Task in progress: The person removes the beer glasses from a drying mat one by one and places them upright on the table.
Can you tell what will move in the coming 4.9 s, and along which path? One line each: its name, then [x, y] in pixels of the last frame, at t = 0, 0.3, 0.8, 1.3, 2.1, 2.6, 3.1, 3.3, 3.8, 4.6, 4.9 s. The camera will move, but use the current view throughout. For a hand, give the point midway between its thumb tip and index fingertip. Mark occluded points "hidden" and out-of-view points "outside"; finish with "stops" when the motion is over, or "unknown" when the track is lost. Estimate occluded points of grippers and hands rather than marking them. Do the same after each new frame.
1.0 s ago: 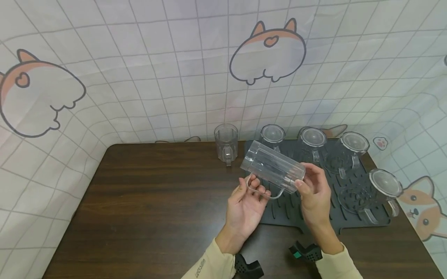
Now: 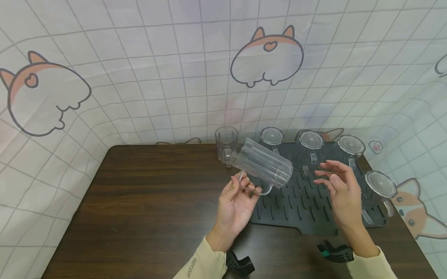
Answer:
clear beer mug with handle: [263, 164] [255, 160] [243, 152] [227, 143] [205, 141] [199, 143] [196, 146] [196, 146] [197, 146] [201, 144] [202, 144]
left hand: [237, 174] [234, 173] [230, 169] [217, 161] [197, 156] [193, 156] [192, 156] [192, 156] [193, 155] [198, 153] [199, 152]
right hand: [323, 166] [346, 164] [389, 161] [413, 166] [400, 188] [383, 200] [367, 207] [365, 207] stops

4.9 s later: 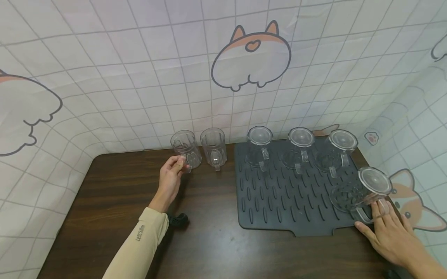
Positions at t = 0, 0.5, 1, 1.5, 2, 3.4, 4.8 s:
left hand: [185, 158] [187, 158] [186, 159] [171, 156] [176, 153] [286, 188] [341, 210]

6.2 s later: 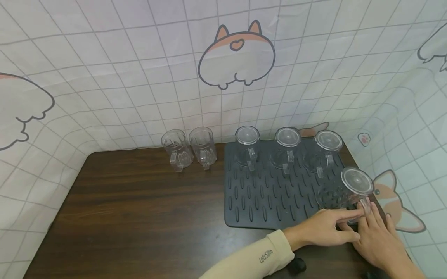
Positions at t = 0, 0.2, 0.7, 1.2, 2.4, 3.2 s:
clear beer mug with handle: [345, 191] [345, 191] [344, 190] [342, 191] [319, 204] [298, 196]
left hand: [355, 219] [357, 219] [354, 216] [342, 213] [305, 225] [283, 220]

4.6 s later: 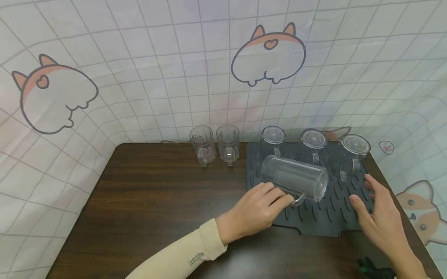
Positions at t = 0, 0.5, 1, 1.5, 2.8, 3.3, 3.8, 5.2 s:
clear beer mug with handle: [295, 177] [282, 171] [275, 171] [273, 173] [276, 180] [283, 178] [284, 175] [280, 165]
left hand: [287, 197] [278, 193] [275, 194] [275, 196] [278, 203] [281, 198] [267, 191] [242, 175]
right hand: [354, 181] [333, 176] [311, 171] [297, 172] [294, 178] [300, 176] [302, 175] [301, 167]

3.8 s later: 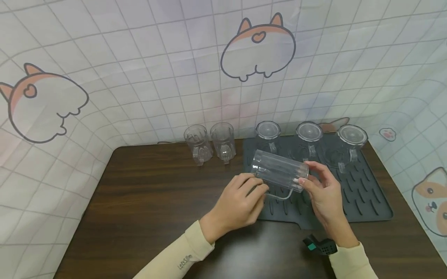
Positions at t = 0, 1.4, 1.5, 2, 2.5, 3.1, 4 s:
clear beer mug with handle: [279, 171] [275, 161] [273, 162] [267, 164] [264, 166] stops
left hand: [263, 189] [237, 174] [236, 174] [237, 173] [239, 177] [239, 177] [235, 175]
right hand: [298, 170] [296, 162] [294, 163] [288, 166] [284, 170] stops

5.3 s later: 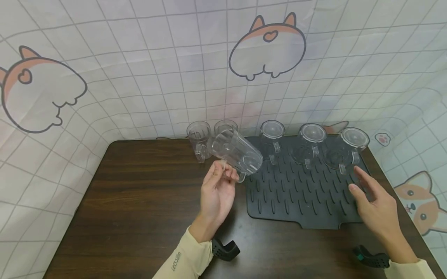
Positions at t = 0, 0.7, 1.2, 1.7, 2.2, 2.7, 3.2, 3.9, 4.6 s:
clear beer mug with handle: [235, 152] [206, 142] [186, 143] [172, 147] [171, 146] [175, 144] [175, 145] [179, 142] [178, 142]
left hand: [221, 165] [202, 158] [181, 157] [169, 160] [167, 158] [171, 155] [173, 153] [176, 149] [178, 149]
right hand: [348, 174] [358, 185] unknown

